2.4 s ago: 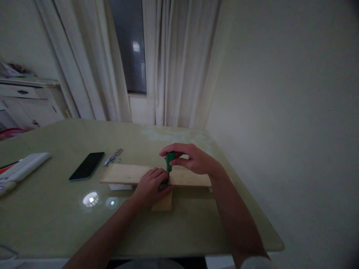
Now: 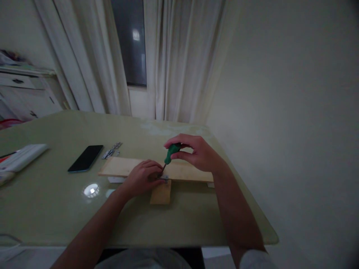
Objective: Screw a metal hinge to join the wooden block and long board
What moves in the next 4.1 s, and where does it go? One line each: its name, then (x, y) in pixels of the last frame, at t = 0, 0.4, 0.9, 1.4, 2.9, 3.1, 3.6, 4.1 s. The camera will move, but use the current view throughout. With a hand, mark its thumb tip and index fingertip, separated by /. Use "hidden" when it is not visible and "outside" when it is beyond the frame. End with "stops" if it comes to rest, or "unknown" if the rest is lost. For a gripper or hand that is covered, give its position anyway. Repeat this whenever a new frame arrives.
green-handled screwdriver: (168, 158) (164, 159) (163, 159) (160, 160) (159, 165) (158, 167) (158, 167) (151, 179)
right hand: (170, 157)/(165, 147) (165, 157)/(158, 146) (162, 154)/(160, 144) (159, 157)/(152, 144) (161, 165)/(152, 158) (160, 168)/(151, 161) (158, 168)/(150, 161) (140, 189)/(150, 176)

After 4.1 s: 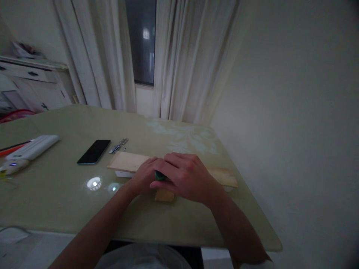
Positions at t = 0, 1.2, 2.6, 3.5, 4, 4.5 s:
green-handled screwdriver: (160, 176) (177, 165) (177, 165) (173, 172) (198, 148) (193, 184)
small wooden block: (165, 195) (165, 195) (165, 195) (165, 195) (169, 191) (171, 174)
right hand: (149, 185)/(158, 173) (173, 173)/(172, 161) (173, 172)/(171, 160) (164, 183)/(172, 170) (203, 157)/(214, 153) (199, 192)/(206, 198)

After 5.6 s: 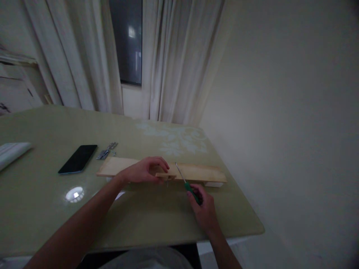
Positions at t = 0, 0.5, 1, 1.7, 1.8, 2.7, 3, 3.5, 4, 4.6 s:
small wooden block: (166, 176) (165, 169) (163, 169) (164, 193) (164, 193) (163, 175) (164, 192) (166, 169) (162, 193) (166, 172)
left hand: (164, 181)/(167, 171) (160, 171)/(164, 153) (158, 162)/(158, 152) (157, 185)/(159, 175) (158, 199)/(167, 185) (154, 154)/(159, 153) (161, 191)/(166, 172) (147, 160)/(151, 155) (147, 154)/(155, 154) (147, 171)/(155, 166)

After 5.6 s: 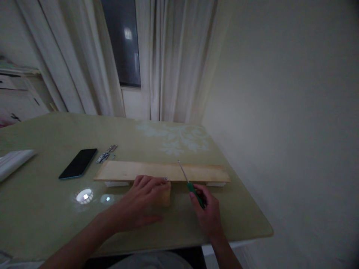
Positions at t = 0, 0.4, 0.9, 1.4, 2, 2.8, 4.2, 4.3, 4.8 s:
small wooden block: (163, 196) (163, 175) (162, 171) (161, 195) (163, 177) (163, 178) (162, 194) stops
left hand: (161, 210)/(169, 187) (147, 172)/(152, 162) (150, 165)/(152, 157) (149, 172)/(153, 162) (155, 178)/(161, 165) (153, 179)/(158, 167) (152, 200)/(162, 197) (154, 200)/(163, 197) (157, 204)/(166, 202)

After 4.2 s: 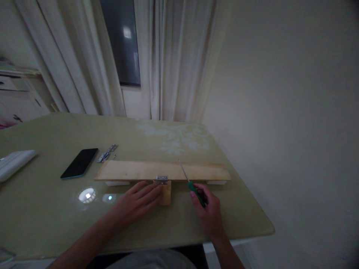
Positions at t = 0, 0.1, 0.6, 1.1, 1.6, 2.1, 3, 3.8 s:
green-handled screwdriver: (191, 186) (192, 186) (192, 186) (192, 186) (192, 186) (195, 220) (195, 215) (198, 227)
small wooden block: (164, 194) (164, 194) (164, 194) (164, 194) (164, 194) (164, 194) (164, 194) (163, 170)
left hand: (153, 199)/(163, 196) (155, 198)/(164, 195) (159, 203)/(167, 200) (157, 209)/(169, 205) (181, 215)/(185, 214) (155, 222)/(159, 222) (153, 222)/(159, 221) (155, 160)/(155, 151)
right hand: (192, 192)/(192, 187) (192, 191)/(192, 187) (192, 191)/(192, 187) (192, 192)/(192, 187) (193, 194)/(193, 189) (199, 230)/(196, 219) (197, 224)/(194, 215) (203, 234)/(199, 224)

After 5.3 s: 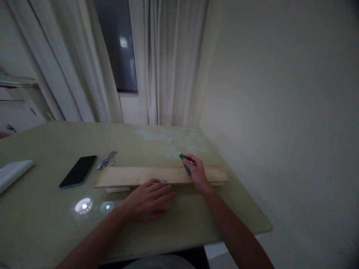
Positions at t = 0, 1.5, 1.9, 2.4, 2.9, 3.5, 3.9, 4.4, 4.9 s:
small wooden block: (164, 198) (163, 176) (163, 176) (163, 176) (163, 176) (163, 177) (164, 180) (164, 187) (164, 192)
left hand: (164, 209)/(175, 195) (155, 177)/(155, 173) (155, 177)/(155, 174) (155, 177)/(155, 174) (155, 177)/(155, 174) (155, 178)/(155, 175) (156, 180)/(156, 180) (156, 188)/(158, 183) (157, 194)/(160, 186)

